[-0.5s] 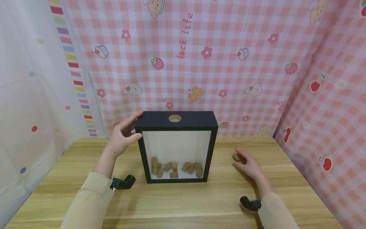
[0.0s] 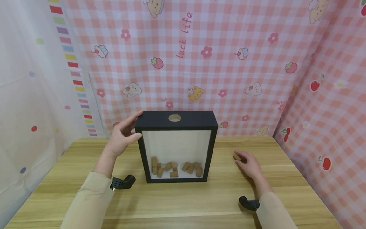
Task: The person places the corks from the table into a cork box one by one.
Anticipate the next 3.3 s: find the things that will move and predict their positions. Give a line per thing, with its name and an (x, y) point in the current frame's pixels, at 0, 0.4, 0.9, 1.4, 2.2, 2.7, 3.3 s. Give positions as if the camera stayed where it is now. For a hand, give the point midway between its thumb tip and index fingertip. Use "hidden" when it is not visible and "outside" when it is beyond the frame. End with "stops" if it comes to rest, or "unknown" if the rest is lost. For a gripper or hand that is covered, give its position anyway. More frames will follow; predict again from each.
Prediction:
small brown cork: (236, 156) (237, 157) (239, 151) (236, 132) (215, 106) (188, 111) (177, 114)
right hand: (232, 154) (234, 154) (235, 147) (233, 130) (213, 108) (189, 111) (176, 114)

